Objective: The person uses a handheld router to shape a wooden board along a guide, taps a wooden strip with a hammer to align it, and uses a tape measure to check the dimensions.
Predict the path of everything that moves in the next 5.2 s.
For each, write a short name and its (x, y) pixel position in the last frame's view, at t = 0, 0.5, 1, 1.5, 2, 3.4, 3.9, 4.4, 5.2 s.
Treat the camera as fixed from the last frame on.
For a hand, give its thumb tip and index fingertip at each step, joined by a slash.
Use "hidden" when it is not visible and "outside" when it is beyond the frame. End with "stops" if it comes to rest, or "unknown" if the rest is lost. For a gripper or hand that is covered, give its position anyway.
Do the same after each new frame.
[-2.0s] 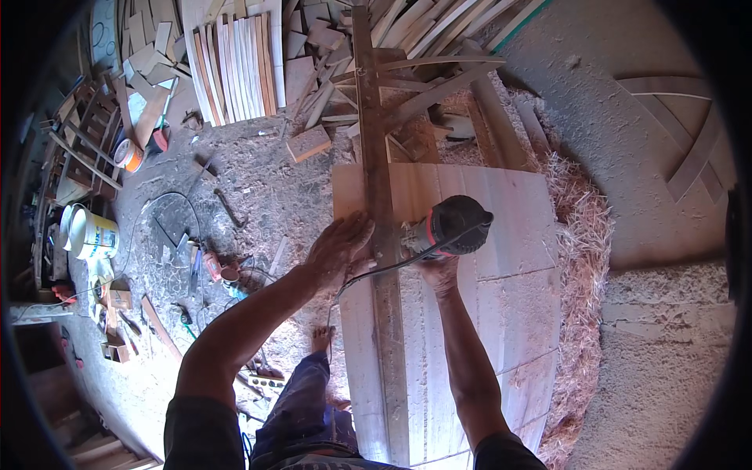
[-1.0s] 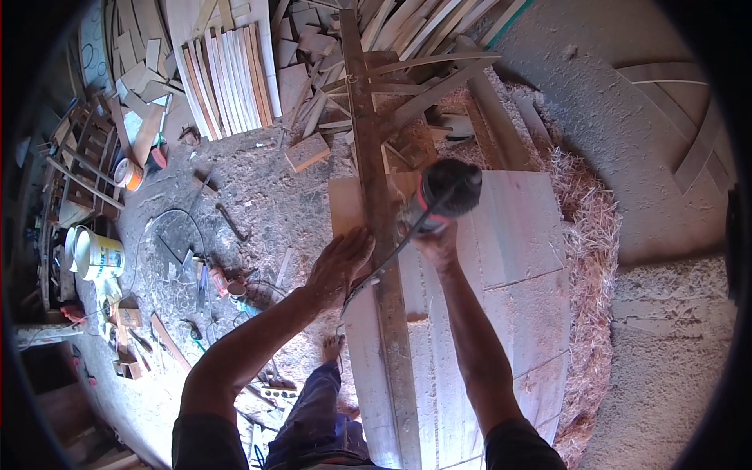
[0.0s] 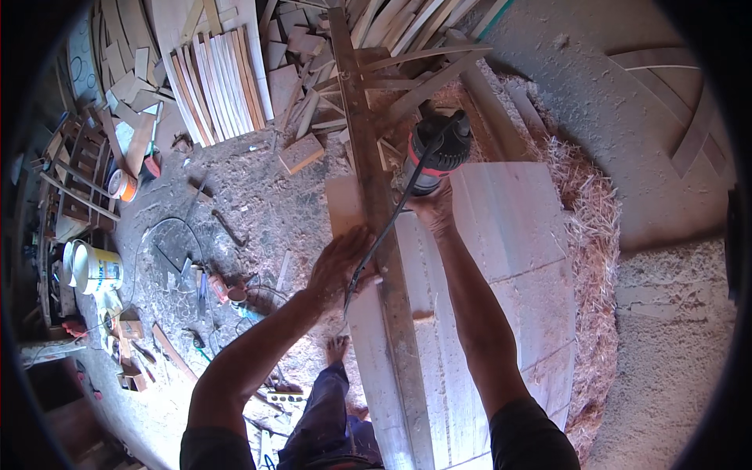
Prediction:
red, black and silver handheld router: (434, 154) (459, 300) (461, 351) (462, 383) (458, 310) (465, 372) (466, 438) stops
long dark wooden guide strip: (385, 253) (395, 314) (399, 331) (397, 326) (398, 331) (409, 391) (411, 412) stops
left hand: (377, 280)/(371, 236) (384, 342)/(380, 289) (385, 338)/(379, 280) (382, 337)/(378, 282) (384, 354)/(378, 296) (399, 407)/(395, 360) (397, 413)/(393, 372) (400, 412)/(396, 367) (400, 411)/(394, 366)
right hand: (396, 196)/(420, 161) (420, 329)/(428, 295) (422, 369)/(433, 351) (462, 398)/(452, 360) (422, 339)/(435, 310) (430, 395)/(444, 374) (431, 452)/(442, 434) (484, 445)/(462, 431) (472, 445)/(454, 428)

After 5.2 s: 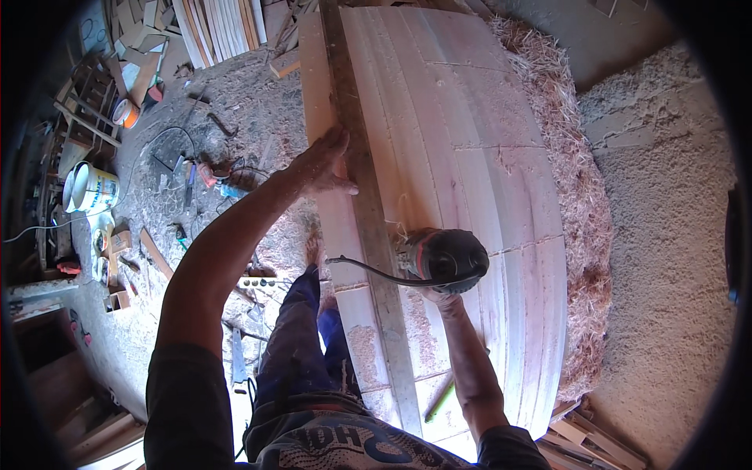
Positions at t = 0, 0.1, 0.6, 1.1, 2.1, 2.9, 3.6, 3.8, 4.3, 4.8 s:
red, black and silver handheld router: (439, 258) (440, 256) (444, 274) (442, 278) (497, 251) (516, 278) (518, 271) (519, 271) (533, 287) (533, 287)
long dark wooden guide strip: (369, 211) (370, 214) (372, 214) (371, 212) (384, 209) (373, 219) (375, 231) (377, 237) (389, 250) (377, 234)
left hand: (352, 192)/(344, 130) (352, 189)/(343, 127) (353, 189)/(345, 126) (353, 193)/(346, 131) (484, 235)/(485, 205) (370, 181)/(354, 146) (367, 178)/(352, 144) (368, 178)/(354, 145) (368, 177)/(354, 144) (374, 189)/(360, 150)
right hand: (447, 256)/(422, 238) (414, 279)/(424, 240) (461, 273)/(437, 250) (445, 293)/(434, 259) (479, 300)/(504, 269) (522, 324)/(534, 296) (528, 317)/(546, 280) (529, 313)/(543, 282) (379, 359)/(410, 338) (381, 356)/(410, 345)

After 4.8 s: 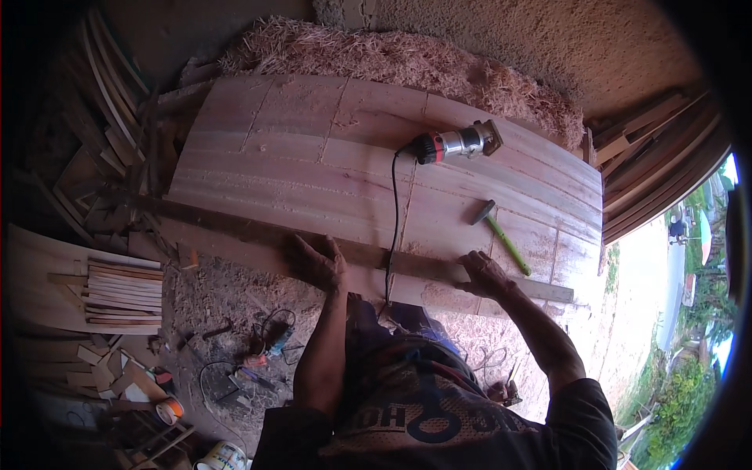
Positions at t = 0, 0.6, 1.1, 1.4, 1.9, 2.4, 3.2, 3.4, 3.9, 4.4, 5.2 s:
long dark wooden guide strip: (358, 254) (418, 265) (412, 280) (410, 278) (418, 274) (413, 274) stops
left hand: (326, 238)/(292, 236) (313, 240)/(282, 238) (292, 240)/(258, 240) (296, 244)/(259, 243) (306, 242)/(273, 243) (304, 241)/(269, 244) (299, 245)/(267, 248) stops
right hand: (457, 287)/(458, 262) (463, 292)/(467, 270) (463, 295)/(456, 277) (461, 295)/(451, 278) (464, 295)/(455, 278) (462, 299)/(455, 280) (466, 300)/(457, 280) (464, 300)/(456, 281) (463, 302)/(455, 282) (464, 302)/(456, 279) (462, 295)/(454, 278)

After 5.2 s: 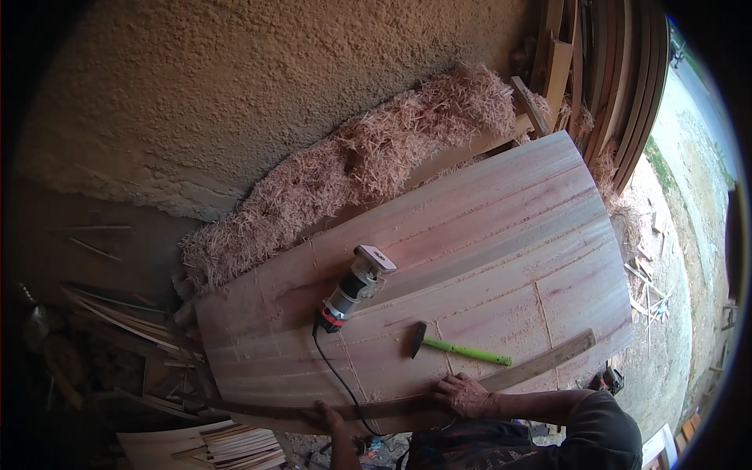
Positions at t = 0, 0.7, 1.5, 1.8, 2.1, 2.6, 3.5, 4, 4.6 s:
long dark wooden guide strip: (394, 409) (392, 410) (390, 415) (390, 414) (392, 414) (398, 405) (344, 402) (353, 411) (371, 383)
green-handled hammer: (457, 350) (457, 350) (457, 350) (457, 350) (457, 350) (457, 350) (457, 350) (457, 350) (436, 317)
left hand: (318, 402)/(301, 409) (317, 401)/(299, 409) (315, 404)/(298, 412) (316, 403)/(300, 411) (317, 402)/(300, 412) (324, 401)/(300, 409) (304, 391)/(282, 400) (296, 401)/(280, 410) (302, 399)/(298, 404)
right hand: (445, 407)/(432, 395) (416, 268)/(414, 268) (377, 255)/(388, 260) (382, 250)/(392, 255) (388, 233)/(386, 233) (429, 341)/(423, 310) (460, 392)/(448, 367) (452, 395)/(447, 388) (448, 323)/(449, 315)

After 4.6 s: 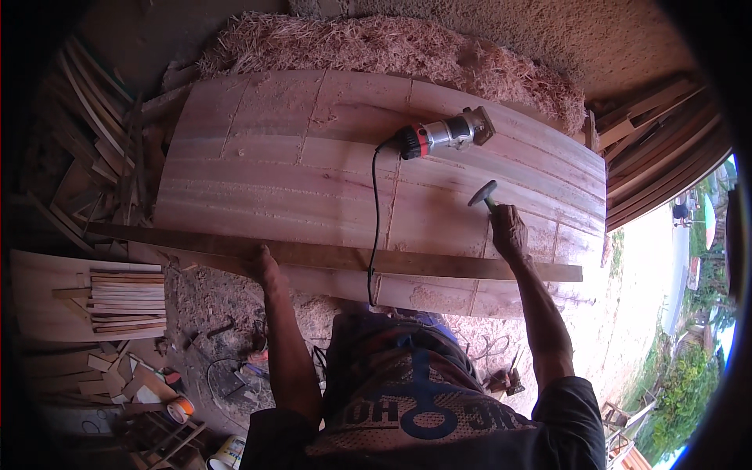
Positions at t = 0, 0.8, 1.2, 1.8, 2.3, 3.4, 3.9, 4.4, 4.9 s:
long dark wooden guide strip: (347, 258) (346, 255) (347, 258) (396, 252) (383, 260) (220, 234) (237, 231) (242, 239) (219, 248)
green-handled hammer: (491, 206) (432, 266) (434, 275) (369, 259) (329, 269) (207, 221) (167, 226) (165, 227) (230, 192)
left hand: (262, 244)/(248, 252) (265, 239)/(258, 242) (263, 240)/(256, 245) (263, 235)/(275, 234) (237, 239)/(244, 236) (204, 228)/(205, 230) (211, 230)/(216, 229) (223, 227)/(216, 237) (220, 234)/(203, 246)
right hand: (494, 217)/(498, 211) (439, 284)/(434, 253) (438, 290)/(433, 260) (370, 271)/(369, 253) (328, 270)/(310, 253) (214, 228)/(214, 208) (172, 234)/(169, 211) (171, 232)/(164, 208) (241, 199)/(228, 174)

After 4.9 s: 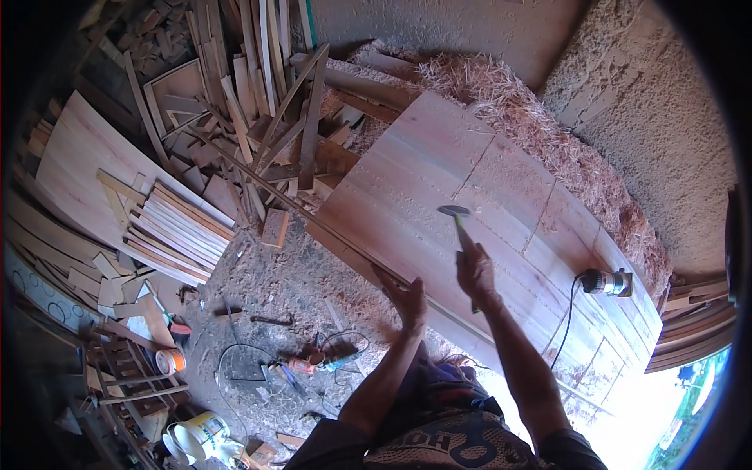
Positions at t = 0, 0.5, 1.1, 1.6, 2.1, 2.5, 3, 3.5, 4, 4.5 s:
long dark wooden guide strip: (405, 284) (428, 310) (480, 350) (477, 359) (479, 357) (481, 356) (492, 364) (480, 356) (476, 353) (449, 330)
green-handled hammer: (464, 244) (508, 251) stops
left hand: (425, 276)/(374, 267) (416, 280)/(366, 272) (403, 274)/(362, 270) (398, 277)/(372, 274) (401, 277)/(368, 278) (403, 274)/(372, 275) (399, 272)/(366, 271) (404, 274)/(375, 271) (405, 276)/(368, 276) (414, 280)/(376, 278)
right hand: (463, 254)/(464, 223) (551, 328)/(557, 309) (531, 397)/(545, 380) (529, 401)/(540, 386) (528, 400)/(541, 384) (530, 401)/(544, 384) (542, 407)/(556, 392) stops

